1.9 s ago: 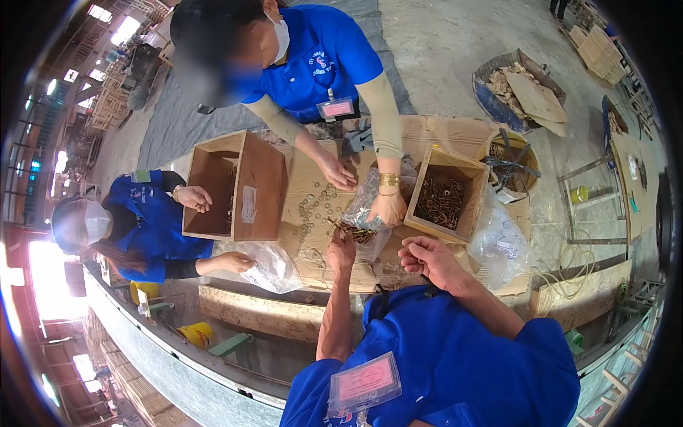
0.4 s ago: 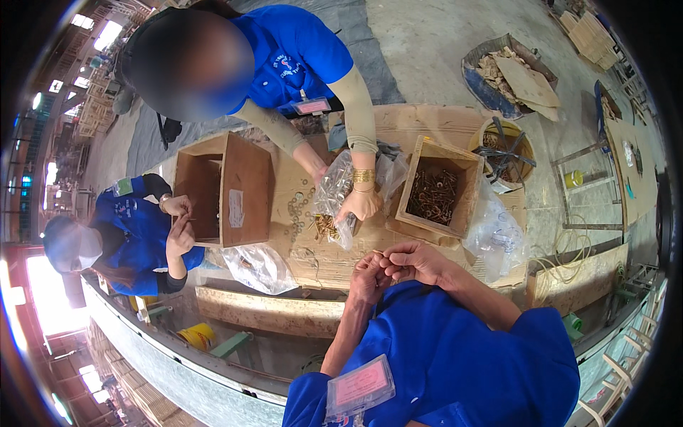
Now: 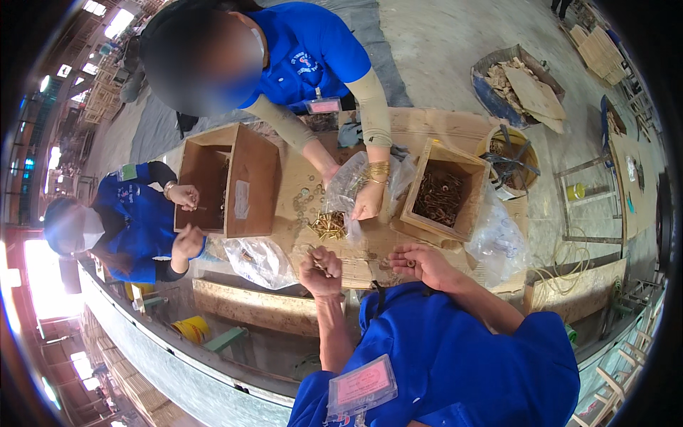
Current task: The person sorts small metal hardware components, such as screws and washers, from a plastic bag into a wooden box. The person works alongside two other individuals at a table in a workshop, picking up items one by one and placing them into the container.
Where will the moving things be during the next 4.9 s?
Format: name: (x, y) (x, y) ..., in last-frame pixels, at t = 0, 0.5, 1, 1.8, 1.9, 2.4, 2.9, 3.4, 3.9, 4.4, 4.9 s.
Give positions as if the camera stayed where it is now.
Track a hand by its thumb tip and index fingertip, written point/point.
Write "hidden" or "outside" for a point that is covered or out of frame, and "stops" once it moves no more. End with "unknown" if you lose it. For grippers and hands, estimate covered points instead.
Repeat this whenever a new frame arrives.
handful of brass screws: (318, 262) (308, 220) (321, 237) (307, 232) (313, 235) (358, 256) (372, 262) (365, 265) (320, 257) (342, 272) (358, 263)
handful of metal washers: (409, 263) (405, 269) (398, 269) (397, 265) hidden hidden hidden (379, 264) stops
left hand: (306, 256)/(318, 254) (313, 215)/(314, 219) (323, 232)/(328, 233) (313, 226)/(310, 229) (307, 230)/(305, 231) (372, 250)/(375, 243) (380, 253)/(383, 245) (363, 252)/(371, 250) (324, 254)/(327, 259) (354, 268)/(356, 271) (363, 264)/(364, 267)
right hand: (404, 249)/(396, 250) (402, 257)/(394, 258) (393, 257)/(384, 256) (397, 249)/(387, 249) (390, 250)/(383, 252) (386, 247)/(378, 248) (390, 247)/(380, 249) (385, 258)/(376, 250) (390, 257)/(383, 254) (381, 244)/(375, 247) (374, 247)/(367, 247)

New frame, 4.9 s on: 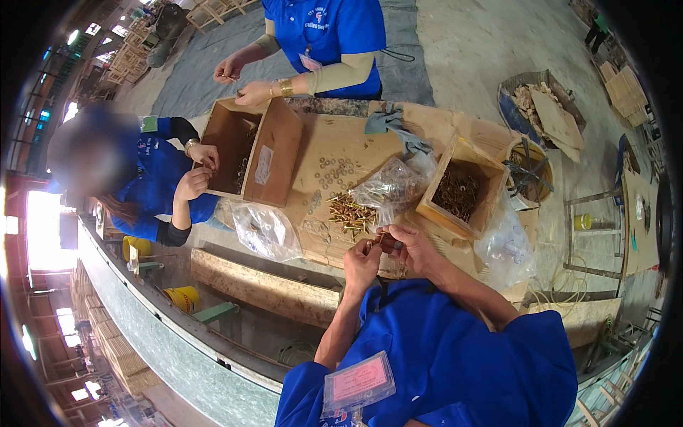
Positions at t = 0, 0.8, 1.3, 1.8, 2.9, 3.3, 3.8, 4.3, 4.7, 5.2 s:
handful of brass screws: (371, 244) (345, 247) (352, 240) (371, 248) (391, 249) (389, 255) (372, 245) (350, 233) (344, 222) (359, 227)
handful of metal washers: (391, 243) (398, 251) (393, 247) (387, 244) hidden hidden (390, 245) (363, 226) hidden hidden
left hand: (376, 246)/(376, 250) (342, 233)/(344, 233) (361, 237)/(355, 235) (388, 244)/(390, 240) (396, 247)/(401, 234) (389, 257)/(399, 241) (379, 240)/(385, 233) (363, 232)/(361, 229) (359, 218)/(357, 211) (366, 220)/(357, 217)
right hand: (390, 230)/(383, 230) (396, 242)/(391, 238) (400, 244)/(393, 243) (391, 245)/(385, 245) (400, 235)/(389, 237) (404, 247)/(393, 242) (398, 246)/(391, 245) (358, 232)/(352, 220) (358, 206)/(348, 209) (372, 221)/(362, 225)

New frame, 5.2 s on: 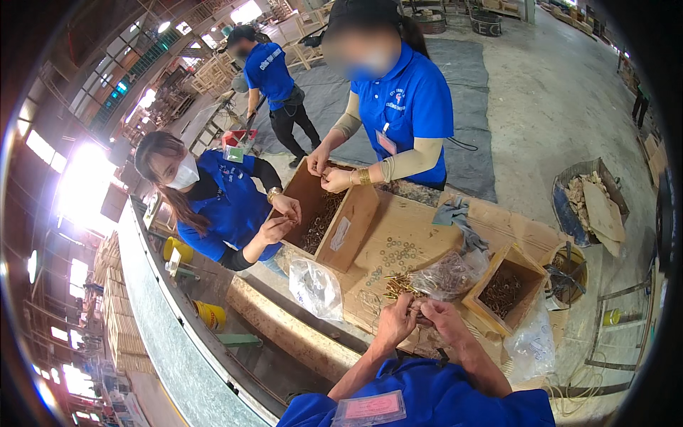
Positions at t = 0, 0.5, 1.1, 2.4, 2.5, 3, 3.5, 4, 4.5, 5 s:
handful of brass screws: (412, 309) (421, 310) (417, 309) (327, 207) hidden hidden hidden hidden hidden hidden
left hand: (419, 304)/(412, 300) (427, 303)/(419, 298) (426, 306)/(423, 298) (334, 210)/(329, 208) (352, 237)/(352, 232) (371, 287)/(364, 277) (385, 252)/(384, 248) (372, 290)/(369, 289) (370, 302)/(367, 300) (384, 302)/(382, 298)
right hand: (425, 306)/(415, 308) (425, 318)/(418, 310) (425, 317)/(418, 311) (438, 302)/(436, 297) (440, 313)/(439, 306) (423, 323)/(424, 315) (409, 267)/(424, 240) (396, 265)/(392, 246) (400, 244)/(399, 243) (410, 249)/(403, 249)

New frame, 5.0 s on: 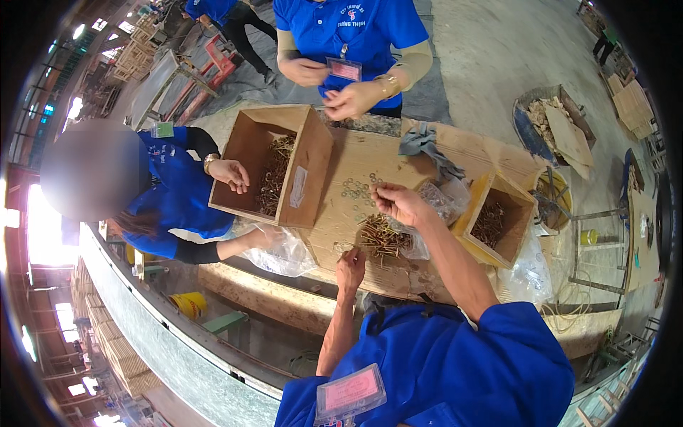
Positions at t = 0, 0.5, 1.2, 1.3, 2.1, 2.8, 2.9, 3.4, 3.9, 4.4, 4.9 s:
handful of brass screws: hidden hidden (412, 258) (416, 258) (418, 266) (359, 244) (358, 249) (412, 273) (421, 276) (390, 309) (355, 318)
handful of metal washers: (379, 195) (421, 285) (425, 266) (425, 267) (430, 271) (424, 274) (424, 268) (427, 274) (438, 278) (410, 310) (391, 316)
left hand: (362, 250)/(359, 246) (362, 226)/(364, 218) (415, 254)/(414, 250) (419, 255)/(419, 250) (417, 258)/(426, 257) (358, 246)/(357, 236) (362, 248)/(360, 242) (418, 273)/(420, 278) (426, 272)/(422, 272) (389, 300)/(394, 301) (337, 307)/(351, 308)
right hand: (380, 188)/(372, 189) (416, 274)/(408, 274) (419, 261)/(411, 255) (421, 258)/(413, 252) (434, 261)/(425, 256) (422, 262)/(413, 263) (424, 256)/(415, 258) (424, 263)/(415, 263) (429, 263)/(424, 266) (401, 301)/(401, 308) (389, 305)/(381, 306)

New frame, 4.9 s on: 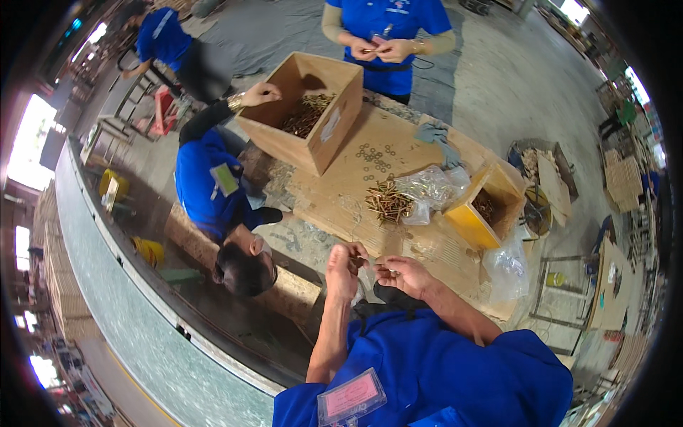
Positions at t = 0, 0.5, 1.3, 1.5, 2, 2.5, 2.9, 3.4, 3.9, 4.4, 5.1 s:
handful of brass screws: (355, 259) (361, 193) (406, 208) (412, 209) (414, 218) (383, 216) (355, 172) (356, 166) (359, 212) (350, 209) (363, 203)
handful of metal washers: (386, 271) (414, 247) (420, 213) (431, 225) (437, 229) (417, 237) (418, 237) hidden hidden hidden hidden
left hand: (340, 243)/(354, 248) (369, 193)/(369, 187) (415, 208)/(415, 205) (420, 211)/(420, 205) (427, 215)/(426, 202) (381, 199)/(386, 207) (364, 170)/(360, 171) (362, 162)/(354, 156) (365, 206)/(362, 207) (359, 204)/(357, 206) (369, 196)/(364, 195)
right hand: (387, 259)/(377, 261) (420, 234)/(411, 239) (422, 204)/(415, 203) (427, 208)/(418, 209) (436, 214)/(426, 214) (418, 223)/(413, 223) (420, 223)/(411, 227) (371, 171)/(380, 160) (370, 165)/(364, 155) (379, 173)/(373, 160) (386, 154)/(385, 154)

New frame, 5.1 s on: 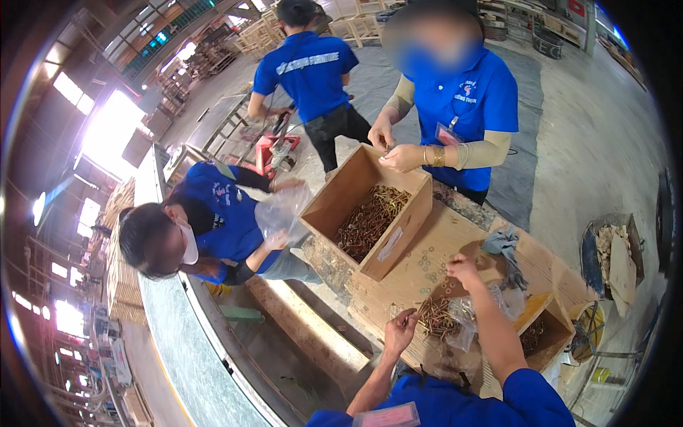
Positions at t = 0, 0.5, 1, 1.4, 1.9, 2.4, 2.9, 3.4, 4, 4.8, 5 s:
empty clear plastic bag with blue writing: hidden hidden hidden hidden hidden (461, 261) (480, 242) (549, 371) outside (537, 397) (534, 401)
crumpled clear plastic bag: (536, 388) (536, 388) (536, 388) (536, 388) (536, 388) (536, 388) (536, 388) (536, 388) (544, 372) (531, 385) (527, 389)
handful of brass screws: (409, 318) (405, 318) (413, 320) (410, 320) (445, 347) hidden hidden hidden hidden hidden hidden
handful of metal washers: hidden (449, 330) (452, 358) (455, 357) (453, 355) (463, 354) hidden hidden hidden hidden hidden
left hand: (416, 313)/(413, 309) (412, 316)/(409, 310) (421, 320)/(418, 318) (417, 323)/(414, 318) (453, 347)/(457, 342) (455, 299)/(449, 285) (457, 255)/(450, 255) (535, 358)/(534, 358) (522, 391)/(529, 389) (516, 407)/(521, 411) (514, 417)/(522, 423)
right hand: (445, 262)/(445, 261) (456, 323)/(448, 324) (457, 345)/(450, 346) (459, 345)/(453, 346) (456, 346)/(451, 342) (467, 345)/(458, 346) (461, 343)/(455, 344) (531, 382)/(533, 371) outside (526, 398)/(527, 388) (526, 396)/(534, 388)

